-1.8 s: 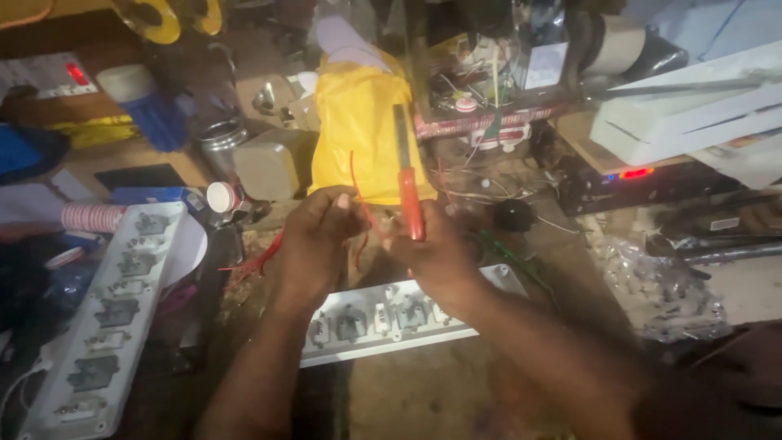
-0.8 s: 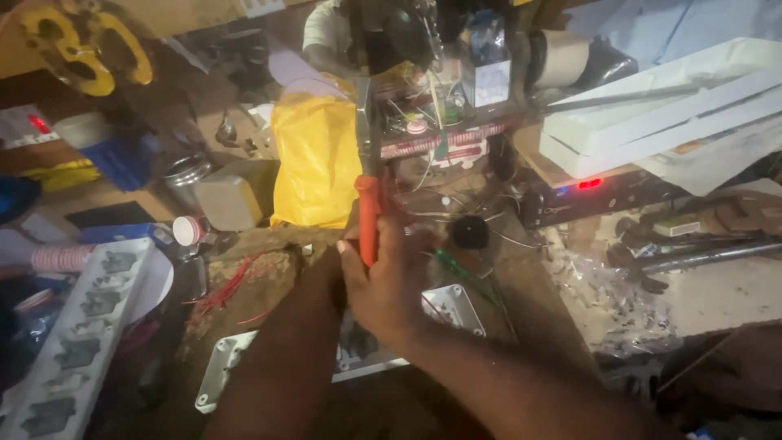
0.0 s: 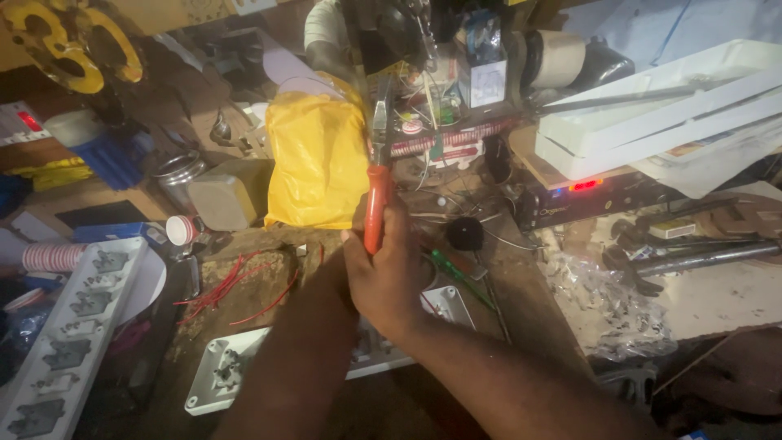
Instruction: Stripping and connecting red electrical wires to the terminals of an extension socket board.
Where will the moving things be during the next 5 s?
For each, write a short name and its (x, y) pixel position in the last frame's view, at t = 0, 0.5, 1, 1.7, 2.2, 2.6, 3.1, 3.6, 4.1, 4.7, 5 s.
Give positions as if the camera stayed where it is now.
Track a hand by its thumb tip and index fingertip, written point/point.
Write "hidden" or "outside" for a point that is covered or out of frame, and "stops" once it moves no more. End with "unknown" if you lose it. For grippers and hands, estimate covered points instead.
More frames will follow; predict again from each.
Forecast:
red-handled pliers: (379, 178) (380, 168) (355, 189) (360, 185) (379, 190) (373, 200) (370, 207) (361, 211) (357, 211) (346, 214) (333, 217)
long red wire: (428, 302) (338, 236) (357, 336) (352, 336) (347, 332) (334, 322) (326, 325) (320, 328) stops
short red wire piece: hidden hidden (321, 223) (304, 223) (304, 213) (313, 228) (312, 248) (315, 246) (312, 252) (307, 242) (306, 246)
left hand: (380, 190)/(397, 177) (340, 176)/(339, 176) (290, 206)/(309, 210) (278, 215)/(294, 211) (269, 215)/(284, 202) (296, 219)/(299, 210) (296, 223)/(306, 203) (303, 227)/(310, 208) (295, 222)/(309, 211) (291, 220)/(306, 211) (284, 216)/(304, 213)
right hand: (353, 238)/(373, 200) (352, 226)/(365, 210) (334, 242)/(351, 240) (337, 236)/(346, 237) (347, 233)/(359, 221) (341, 233)/(354, 220) (337, 238)/(348, 233) (333, 247)/(334, 233) (327, 247)/(329, 233) (323, 257)/(323, 239) (321, 263)/(315, 257)

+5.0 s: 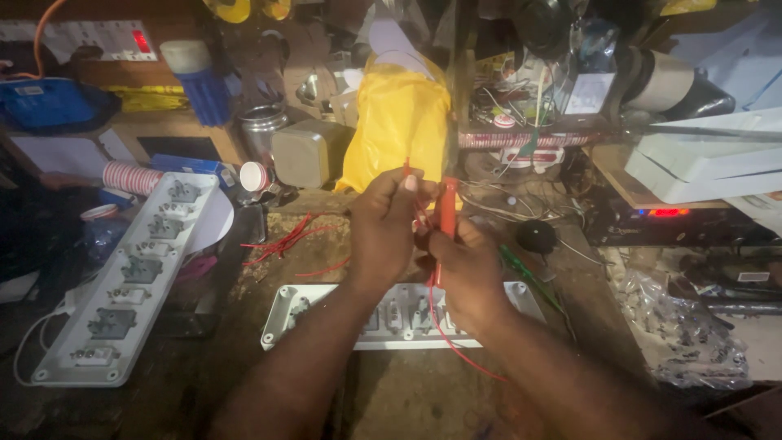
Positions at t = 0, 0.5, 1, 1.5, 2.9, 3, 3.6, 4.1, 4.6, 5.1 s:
red-handled pliers: (448, 192) (437, 192) (446, 190) (450, 189) (430, 199) (430, 198) (419, 207) (451, 187) (441, 223) (394, 277)
long red wire: (431, 293) (435, 293) (425, 292) (427, 292) (422, 303) (422, 304) (392, 230) (411, 253) (405, 237) (447, 282)
short red wire piece: (419, 214) (405, 205) (415, 212) (414, 212) (405, 212) (405, 213) (379, 219) (375, 216) (375, 211) (364, 209)
left hand: (411, 180)/(425, 181) (392, 168)/(407, 168) (409, 177)/(423, 176) (406, 176)/(420, 172) (392, 171)/(407, 166) (391, 170)/(399, 153) (347, 153)/(354, 141) (336, 157)/(338, 145) (332, 152)/(336, 143) (324, 158)/(324, 143)
right hand: (427, 233)/(422, 226) (425, 228)/(413, 226) (430, 230)/(420, 222) (433, 237)/(428, 234) (417, 245)/(411, 246) (416, 242)/(413, 247) (407, 246)/(406, 245) (429, 235)/(430, 230) (440, 303)/(439, 287) (414, 352)/(385, 298)

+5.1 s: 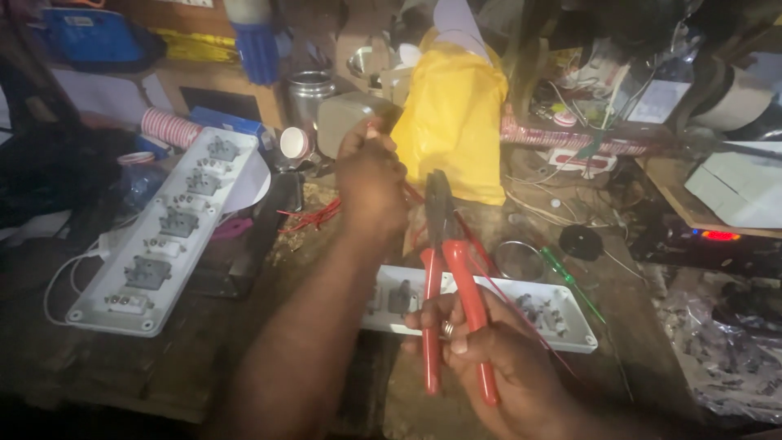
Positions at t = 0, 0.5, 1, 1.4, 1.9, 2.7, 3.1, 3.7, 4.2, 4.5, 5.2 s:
red-handled pliers: (446, 263) (425, 278) (413, 280) (418, 277) (418, 259) (412, 254) (414, 253) (419, 251) stops
long red wire: (486, 276) (470, 279) (465, 273) (467, 276) (465, 266) (457, 257) (459, 256) (467, 256) (469, 264) (469, 258) (481, 285)
short red wire piece: (411, 192) (373, 178) (371, 174) (372, 173) (373, 169) (370, 167) (372, 167) (373, 167) (373, 169) (374, 173) (387, 174)
left hand: (379, 134)/(380, 118) (332, 118)/(330, 106) (329, 114)/(330, 100) (334, 120)/(329, 100) (329, 97)/(331, 84) (323, 96)/(327, 84) (326, 97)/(328, 84) (329, 97)/(332, 86) (331, 102)/(334, 86) (337, 113)/(340, 96) (346, 101)/(352, 90)
right hand: (464, 341)/(430, 283) (445, 365)/(416, 290) (451, 370)/(426, 330) (453, 362)/(414, 295) (444, 338)/(407, 272) (435, 334)/(407, 292) (434, 331)/(403, 274) (435, 325)/(411, 287) (431, 311)/(429, 304) (435, 300)/(417, 265) (434, 290)/(419, 271)

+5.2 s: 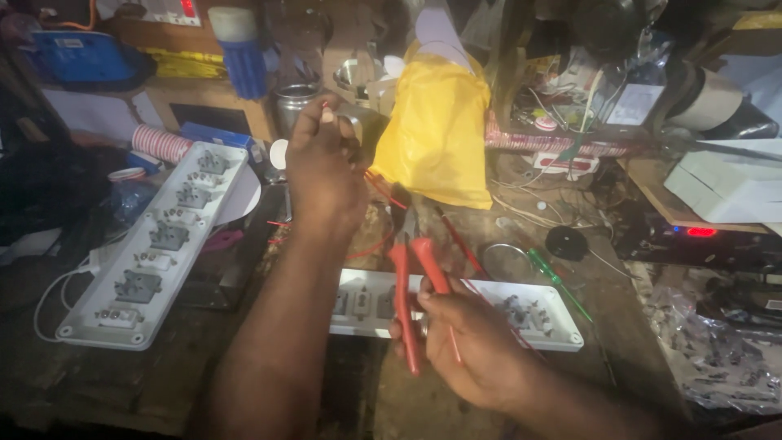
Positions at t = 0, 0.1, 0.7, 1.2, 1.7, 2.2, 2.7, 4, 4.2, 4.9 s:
red-handled pliers: (412, 257) (410, 259) (425, 241) (466, 208) (481, 211) (527, 195) (542, 194) (527, 187) (533, 188) (510, 189)
long red wire: (470, 288) (470, 288) (470, 288) (470, 288) (470, 288) (470, 288) (473, 294) (502, 248) (499, 250) (483, 224)
short red wire piece: (374, 182) (374, 184) (362, 180) (363, 186) hidden hidden hidden hidden hidden (457, 261)
left hand: (331, 111)/(337, 100) (329, 108)/(337, 97) (319, 114)/(321, 102) (339, 124)/(346, 114) (351, 148)/(351, 145) (430, 210)/(444, 203) (461, 260)/(449, 257) (488, 206)/(488, 201) (487, 208)/(486, 208) (471, 186)/(480, 187)
right hand: (424, 295)/(409, 277) (424, 294)/(405, 275) (436, 275)/(421, 243) (464, 249)/(459, 240) (474, 241)/(462, 228) (514, 226)/(506, 227) (520, 226)/(520, 219) (489, 217)/(486, 240) (489, 222)/(483, 233) (473, 242)/(473, 256)

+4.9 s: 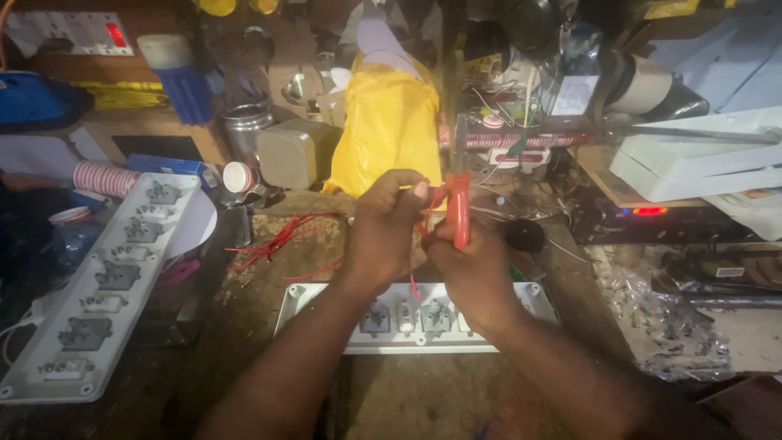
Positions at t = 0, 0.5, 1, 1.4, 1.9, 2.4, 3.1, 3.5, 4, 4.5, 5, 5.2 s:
red-handled pliers: (459, 187) (461, 188) (460, 186) (413, 203) (408, 204) (406, 211) (462, 220) (384, 275) (352, 327) (356, 326) (361, 305) (354, 297)
long red wire: (428, 226) (430, 238) (435, 250) (413, 248) (415, 251) (401, 248) (389, 245) (424, 284) (397, 278) (402, 278) stops
short red wire piece: (415, 263) (416, 258) (417, 253) hidden hidden hidden (372, 228) (329, 210) (316, 213) (319, 214) (311, 210) (310, 209)
left hand: (420, 188)/(430, 187) (437, 196)/(448, 194) (409, 182)/(421, 183) (388, 187)/(402, 188) (374, 181)/(385, 188) (366, 183)/(369, 181) (329, 172)/(335, 161) (267, 153)/(273, 159) (267, 155)/(260, 157) (254, 154)/(255, 162) (247, 152)/(243, 153) (240, 152)/(244, 151)
right hand: (430, 243)/(430, 256) (436, 246)/(435, 255) (433, 234)/(435, 250) (420, 253)/(411, 254) (414, 260)/(412, 270) (413, 262)/(411, 265) (432, 272)/(428, 250) (377, 334)/(364, 307) (368, 396)/(351, 364) (370, 392)/(348, 337) (375, 376)/(352, 314) (367, 374)/(342, 308)

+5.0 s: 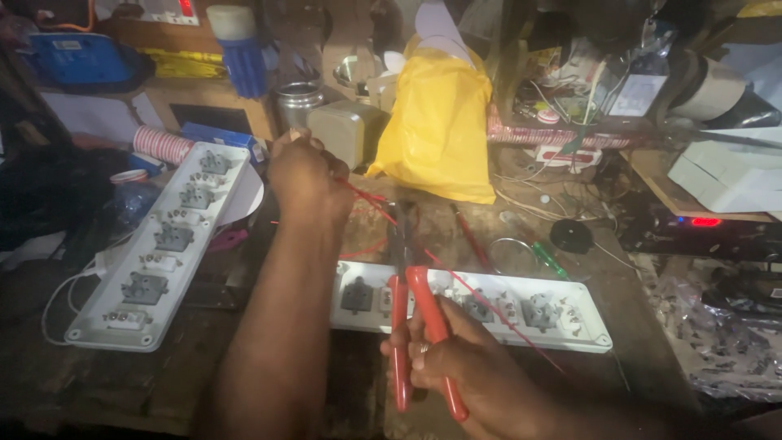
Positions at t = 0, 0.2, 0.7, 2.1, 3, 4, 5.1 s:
red-handled pliers: (409, 290) (405, 281) (400, 269) (399, 266) (394, 267) (403, 260) (448, 229)
left hand: (305, 131)/(303, 131) (300, 131)/(305, 130) (311, 113)/(313, 113) (309, 111)/(318, 113) (304, 109)/(315, 110) (309, 110)/(319, 109) (332, 128)/(338, 133)
right hand: (423, 359)/(398, 297) (416, 356)/(390, 290) (412, 339)/(401, 310) (405, 324)/(393, 302) (416, 328)/(386, 276) (410, 304)/(402, 290) (443, 273)/(434, 220)

